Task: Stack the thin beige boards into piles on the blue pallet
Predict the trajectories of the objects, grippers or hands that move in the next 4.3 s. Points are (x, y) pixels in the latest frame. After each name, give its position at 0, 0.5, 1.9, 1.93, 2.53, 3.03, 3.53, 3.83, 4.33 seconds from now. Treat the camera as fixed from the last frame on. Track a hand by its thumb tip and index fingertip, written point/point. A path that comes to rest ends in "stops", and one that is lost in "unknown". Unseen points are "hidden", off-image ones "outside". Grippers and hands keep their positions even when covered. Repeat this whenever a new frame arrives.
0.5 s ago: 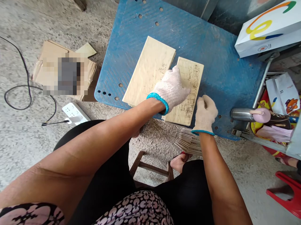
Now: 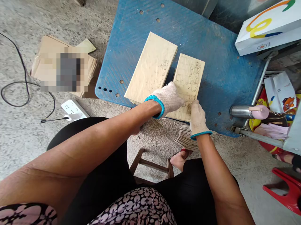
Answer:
thin beige board with faint marks: hidden hidden hidden hidden (181, 137) (201, 109) (194, 87) (190, 87) (187, 89)
right hand: (196, 100)/(189, 103) (194, 101)/(188, 102) (179, 127)/(177, 126) (179, 128)/(177, 127) (208, 123)/(203, 125) (248, 90)/(233, 94) (206, 94)/(203, 86) (203, 91)/(200, 84) (199, 91)/(201, 84)

